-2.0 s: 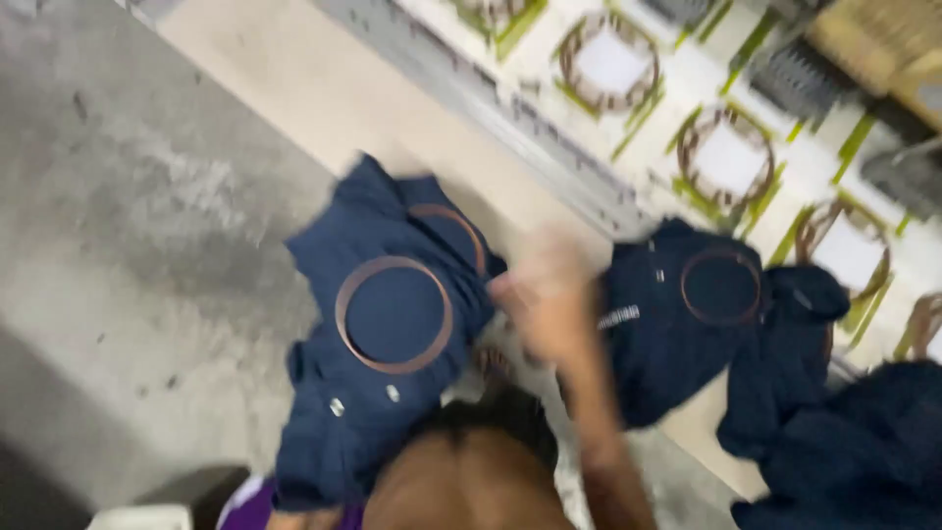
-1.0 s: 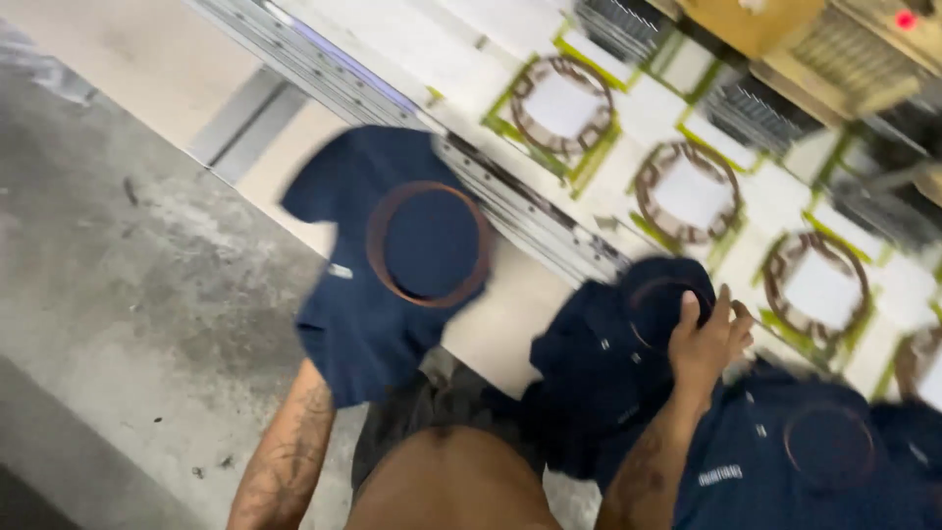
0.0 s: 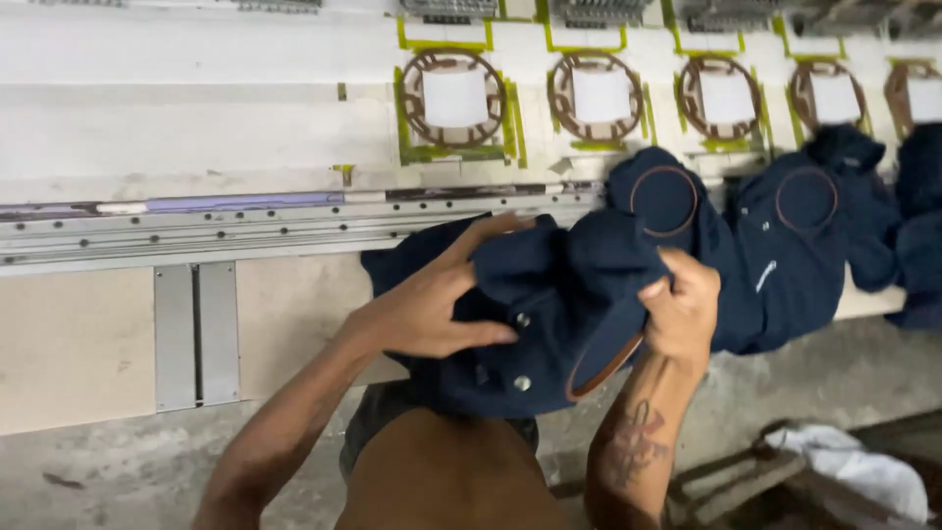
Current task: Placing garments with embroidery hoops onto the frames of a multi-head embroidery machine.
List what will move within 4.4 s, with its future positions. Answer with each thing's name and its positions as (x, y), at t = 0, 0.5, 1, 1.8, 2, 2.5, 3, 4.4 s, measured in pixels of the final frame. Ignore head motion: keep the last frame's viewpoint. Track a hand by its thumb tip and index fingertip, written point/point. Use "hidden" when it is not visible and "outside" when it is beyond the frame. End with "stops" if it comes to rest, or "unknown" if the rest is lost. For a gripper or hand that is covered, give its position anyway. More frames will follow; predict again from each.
navy polo shirt with embroidery hoop: (530, 312) (480, 298) (473, 282) (474, 285) (479, 288) (461, 282) (460, 276) (466, 298)
left hand: (511, 337)/(539, 258) (482, 282)/(487, 278) (497, 302)/(497, 297) (478, 327)/(471, 334) (446, 351)/(450, 331) (424, 291)/(425, 267) (422, 277)/(423, 259) (428, 281)/(442, 226)
right hand: (646, 282)/(640, 273) (562, 253)/(571, 243) (510, 276)/(505, 282) (498, 294)/(494, 301) (507, 286)/(502, 293) (465, 299)/(479, 282) (484, 301)/(494, 325) (569, 280)/(556, 252)

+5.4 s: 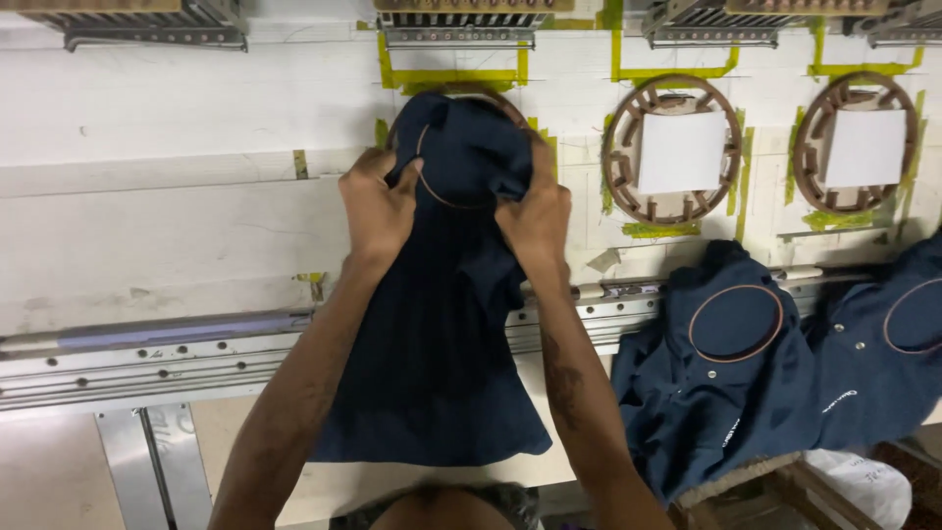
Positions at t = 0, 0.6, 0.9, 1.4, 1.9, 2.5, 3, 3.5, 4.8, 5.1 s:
navy polo shirt with embroidery hoop: (434, 302) (440, 296) (434, 295) (439, 305) (439, 297) (430, 337) (427, 360) (433, 378) (472, 421) (470, 400)
left hand: (419, 157)/(410, 168) (416, 181)/(417, 141) (441, 191)/(417, 137) (445, 203)/(414, 137) (468, 434)/(460, 418) (405, 410)/(415, 428) (410, 446)/(428, 434) (469, 463)/(484, 444) (452, 518)/(455, 508) (433, 507)/(444, 483)
right hand: (510, 192)/(529, 137) (503, 202)/(519, 137) (477, 208)/(509, 138) (485, 211)/(518, 152) (614, 221)/(653, 195) (482, 413)/(509, 370) (534, 462)/(552, 440) (554, 466)/(568, 444) (673, 410)/(683, 403) (666, 418)/(671, 417)

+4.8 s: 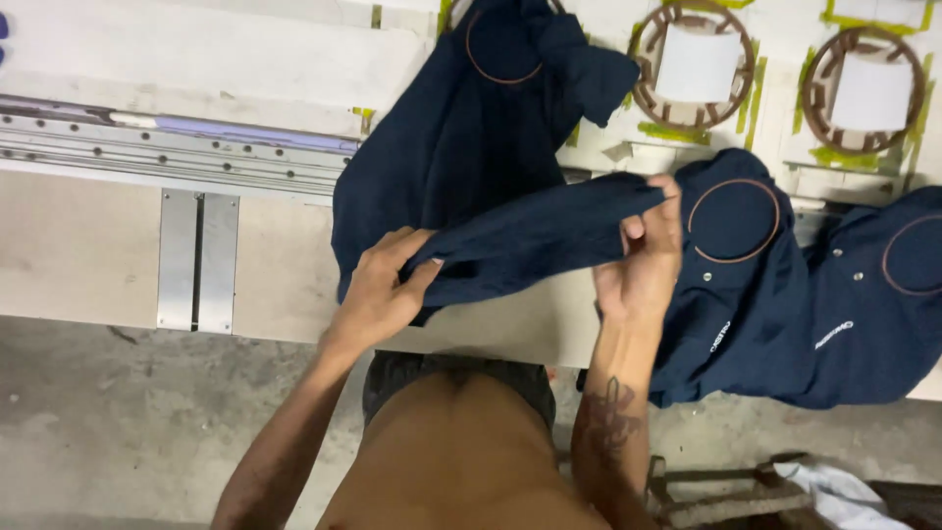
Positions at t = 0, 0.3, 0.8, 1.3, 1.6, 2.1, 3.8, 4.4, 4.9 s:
navy polo shirt with embroidery hoop: (471, 169) (472, 158) (483, 150) (485, 175) (459, 195) (466, 195) (462, 156) (483, 148) (485, 144)
left hand: (440, 260)/(444, 251) (424, 273)/(437, 244) (331, 236)/(318, 202) (283, 305)/(319, 259) (257, 314)/(293, 300) (480, 110)/(472, 73) (488, 36)/outside outside outside
right hand: (646, 198)/(654, 186) (639, 205)/(642, 196) (596, 273)/(634, 210) (712, 187)/(721, 166) (609, 329)/(578, 300) (500, 128)/(504, 86) unknown

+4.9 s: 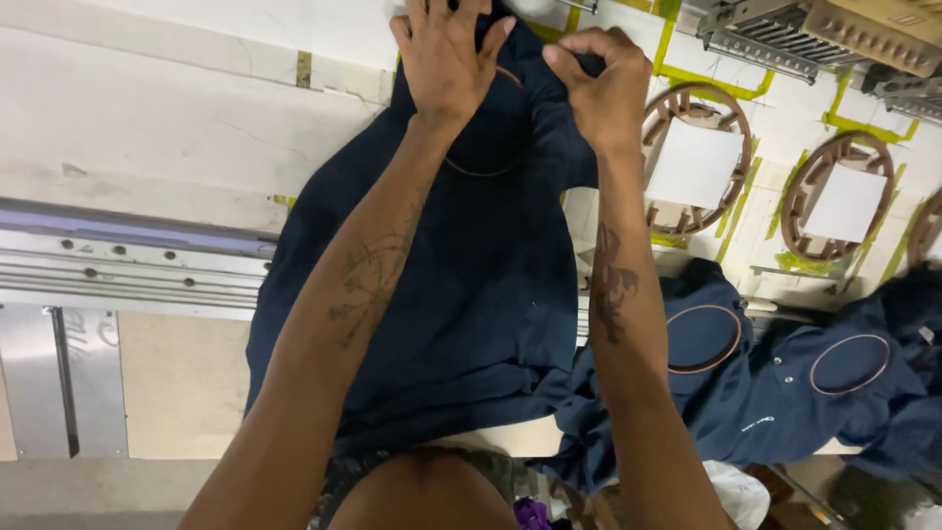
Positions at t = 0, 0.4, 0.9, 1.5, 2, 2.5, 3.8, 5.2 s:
left hand: (514, 15)/(483, 0) (507, 7)/outside (511, 9)/outside (510, 10)/outside (501, 2)/outside (501, 2)/outside (540, 73)/(499, 22) (581, 121)/(597, 81)
right hand: (556, 46)/(564, 36) (563, 70)/(577, 61) (573, 61)/(581, 74) (563, 73)/(572, 73) (565, 51)/(570, 73) (564, 65)/(566, 67) (558, 23)/(605, 44) (614, 152)/(606, 154)

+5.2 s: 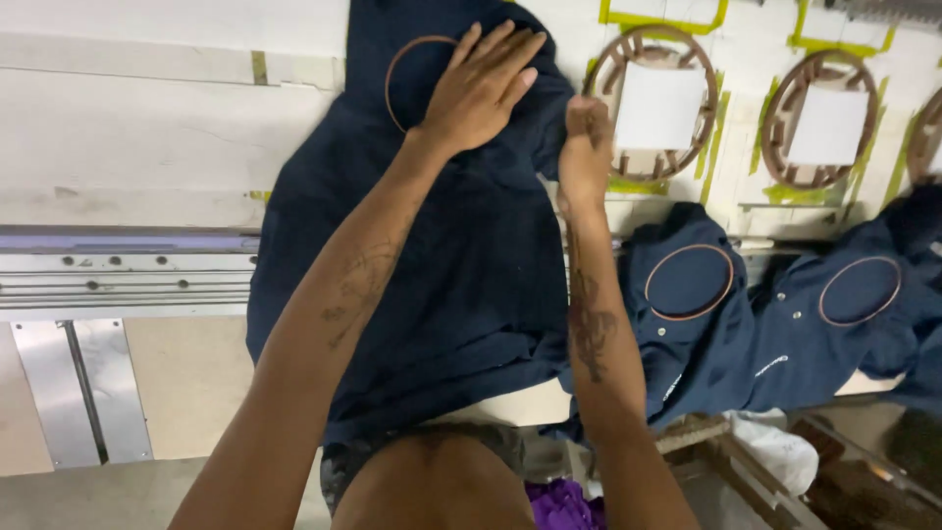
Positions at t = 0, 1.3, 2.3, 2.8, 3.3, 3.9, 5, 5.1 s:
navy polo shirt with embroidery hoop: (434, 236) (412, 230) (418, 225) (415, 224) (413, 238) (423, 234) (513, 340) (513, 340)
navy polo shirt with embroidery hoop: (684, 317) (684, 317) (684, 317) (684, 317) (684, 317) (684, 317) (823, 377) (821, 382)
left hand: (533, 80)/(543, 39) (443, 164)/(401, 111) (399, 56)/outside (422, 184)/(354, 103) (469, 280)/(470, 220) (550, 168)/(567, 130) (775, 445)/(764, 371) (763, 441)/(774, 393)
right hand: (570, 105)/(564, 110) (478, 104)/(502, 41) (430, 29)/outside (465, 146)/(498, 85) (498, 152)/(526, 103) (630, 245)/(648, 211) outside outside

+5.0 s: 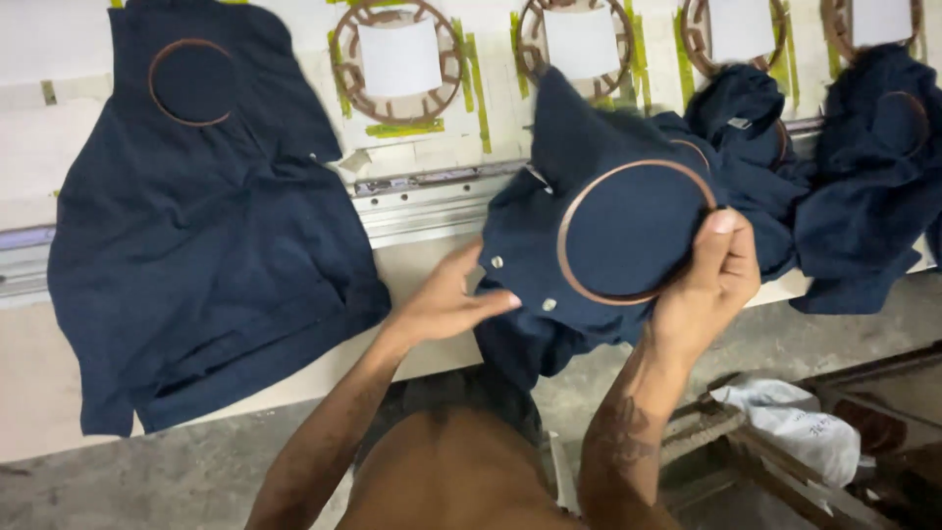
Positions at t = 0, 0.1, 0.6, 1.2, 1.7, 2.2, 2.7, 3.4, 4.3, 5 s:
navy polo shirt with embroidery hoop: (596, 243) (600, 250) (520, 265) (509, 270) (503, 270) (507, 266) (479, 272) (488, 272) (559, 292) (461, 264)
left hand: (512, 299)/(499, 235) (509, 303)/(508, 251) (529, 296)/(525, 280) (507, 298)/(501, 286) (506, 296)/(507, 310) (507, 341)/(500, 345) (442, 286)/(433, 281) (460, 309)/(453, 283) (347, 350)/(413, 275) (387, 258)/(384, 232)
right hand: (734, 221)/(710, 221) (739, 235)/(714, 238) (540, 294)/(551, 293) (529, 260)/(526, 276) (519, 291)/(525, 293) (529, 276)/(527, 286) (480, 282)/(479, 268) (546, 284)/(545, 280) (738, 311)/(712, 223) (507, 238)/(520, 211)

